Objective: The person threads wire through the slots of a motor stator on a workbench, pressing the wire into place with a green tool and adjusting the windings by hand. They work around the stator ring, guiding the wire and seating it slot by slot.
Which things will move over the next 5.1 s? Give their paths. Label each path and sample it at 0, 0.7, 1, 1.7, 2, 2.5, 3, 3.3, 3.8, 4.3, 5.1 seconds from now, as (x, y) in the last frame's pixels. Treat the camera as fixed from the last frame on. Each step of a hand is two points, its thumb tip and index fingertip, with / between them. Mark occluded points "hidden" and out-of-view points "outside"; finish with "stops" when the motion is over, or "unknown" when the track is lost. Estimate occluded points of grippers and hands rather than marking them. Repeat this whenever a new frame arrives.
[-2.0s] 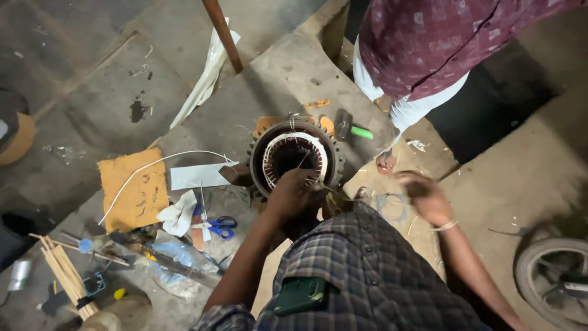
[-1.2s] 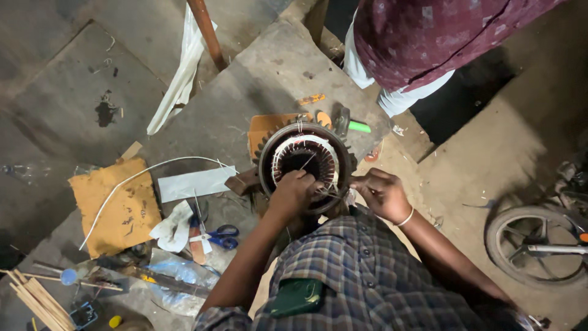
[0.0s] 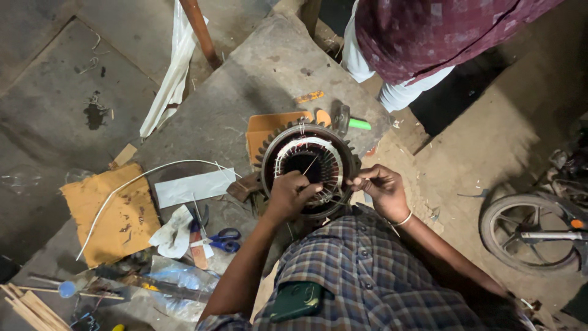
left hand: (320, 188)/(306, 190) (315, 207)/(316, 200) (316, 210)/(316, 200) (315, 207)/(318, 200) (316, 206)/(318, 200) (309, 184)/(310, 183) (316, 194)/(314, 188) (312, 197)/(317, 187) stops
right hand: (358, 181)/(359, 179) (355, 165)/(347, 155) (353, 158)/(344, 149) (345, 141)/(344, 137) (342, 139)/(342, 134) (363, 164)/(369, 163) (359, 172)/(362, 171) (362, 148)/(362, 146) (347, 151)/(343, 144) (344, 137)/(343, 133) (334, 133)/(340, 127)

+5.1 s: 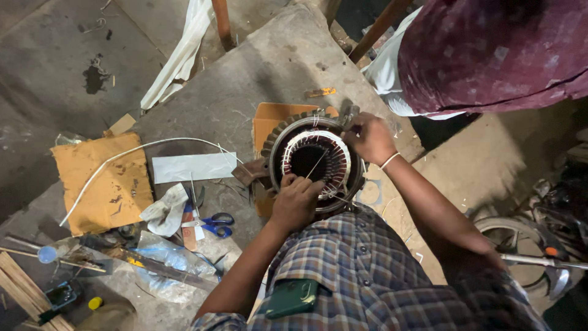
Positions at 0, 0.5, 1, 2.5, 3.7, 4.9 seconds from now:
white binding thread: (329, 194) (331, 193) (332, 190) (333, 194) (327, 186) (354, 168)
left hand: (315, 195)/(322, 185) (315, 194)/(321, 185) (321, 186)/(319, 183) (326, 192)/(320, 191) (319, 182)/(319, 178) (351, 171)/(362, 163)
right hand: (344, 136)/(350, 131) (369, 126)/(373, 125) (357, 172)/(362, 171) (355, 139)/(356, 138) (338, 132)/(342, 108) (364, 169)/(366, 167)

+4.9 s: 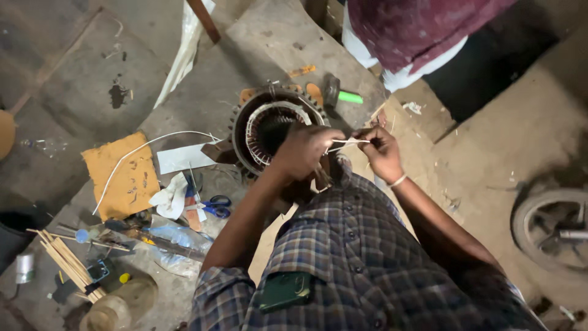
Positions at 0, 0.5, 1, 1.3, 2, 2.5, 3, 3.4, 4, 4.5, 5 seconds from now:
white binding thread: (342, 143) (313, 131) (326, 141) (328, 145) (309, 147) (312, 45) (341, 46) (311, 82) (280, 120) (233, 190) (252, 154)
left hand: (330, 143)/(340, 134) (299, 128)/(306, 117) (312, 134)/(321, 126) (314, 140)/(325, 133) (295, 125)/(303, 117) (289, 56)/(293, 45) (328, 56)/(343, 31) (284, 116)/(283, 118) (278, 125)/(278, 128) (166, 279)/(165, 280) (287, 129)/(280, 122)
right hand: (361, 144)/(362, 143) (328, 148)/(324, 136) (339, 156)/(337, 153) (340, 165)/(343, 139) (333, 177)/(328, 174) (347, 55)/(360, 12) (306, 90)/(294, 74) (299, 97)/(290, 92) (296, 93)/(291, 89) (292, 95)/(288, 91) (284, 84)/(284, 80)

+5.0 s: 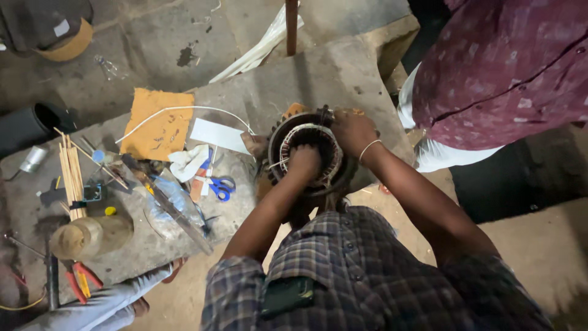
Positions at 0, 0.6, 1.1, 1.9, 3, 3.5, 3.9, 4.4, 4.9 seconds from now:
mallet with green handle: (376, 149) (376, 149) (376, 149) (375, 129) (329, 148) (310, 140) (330, 134) (219, 157) (249, 163)
white binding thread: (277, 165) (282, 167) (317, 160) (313, 158) (319, 173) (326, 161) (321, 163) hidden hidden
left hand: (317, 159)/(315, 150) (320, 132)/(324, 142) (326, 194)/(318, 186) (318, 180)/(317, 175) (332, 198)/(335, 189) (333, 192)/(337, 184) (331, 189)/(334, 181) (336, 176)/(337, 164) (369, 187)/(367, 173)
right hand: (336, 122)/(337, 119) (342, 127)/(343, 122) (388, 145)/(394, 130) (376, 141)/(371, 127) (336, 152)/(333, 139) (334, 135)/(334, 123) (346, 136)/(351, 123) (235, 158)/(220, 136) (228, 160)/(215, 157)

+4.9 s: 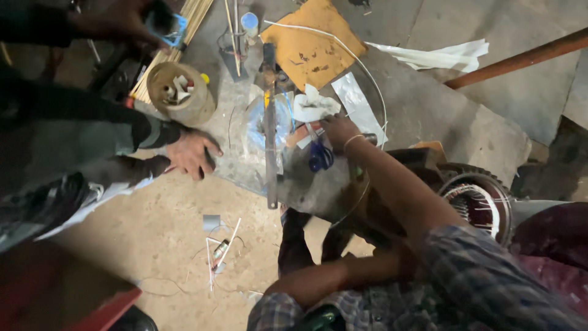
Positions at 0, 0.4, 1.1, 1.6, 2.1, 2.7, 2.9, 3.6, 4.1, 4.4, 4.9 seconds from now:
wooden stick with blue-taped end: (304, 131) (303, 127) outside (479, 263) (462, 259) (474, 264) (466, 252) (443, 237) (498, 266) (458, 217) (451, 202)
white binding thread: hidden hidden (419, 223) (423, 221) (423, 232) (422, 236) (422, 235) (421, 232) (415, 228) (416, 221) (402, 211)
left hand: (438, 271)/(442, 257) (434, 270)/(441, 261) (396, 236)/(395, 232) (398, 231)/(397, 227) (408, 251)/(400, 246) (402, 258)/(401, 254) (406, 256)/(400, 252) (400, 252)/(396, 247) (400, 243)/(391, 239) (398, 232)/(389, 229) (388, 218)/(379, 215)
right hand: (328, 133)/(319, 119) (323, 131)/(316, 116) outside (460, 281)/(460, 263) (445, 283)/(448, 263) (457, 272)/(446, 262) (464, 262)/(454, 252) (429, 247)/(424, 241) (488, 270)/(484, 264) (446, 212)/(442, 216) (467, 207)/(459, 201)

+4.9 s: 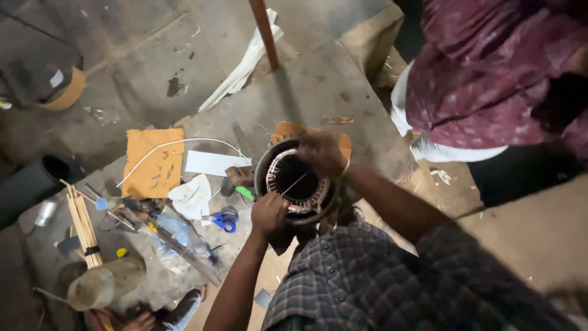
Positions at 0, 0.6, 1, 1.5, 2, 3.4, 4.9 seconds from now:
wooden stick with blue-taped end: (318, 142) (299, 137) (347, 78) (310, 116) stops
white binding thread: (293, 186) (292, 186) (294, 185) (294, 184) (305, 194) (323, 216) (326, 208)
left hand: (287, 202)/(281, 207) (285, 207)/(279, 210) (288, 207)/(282, 209) (289, 203)/(282, 207) (296, 219)/(300, 213) (318, 214)/(317, 210) (314, 202)/(313, 203)
right hand: (299, 151)/(300, 148) (303, 149)/(303, 147) (401, 73)/(386, 81) (333, 94)/(334, 89) (309, 187)/(298, 187) (405, 217)/(403, 217) (349, 208)/(350, 206)

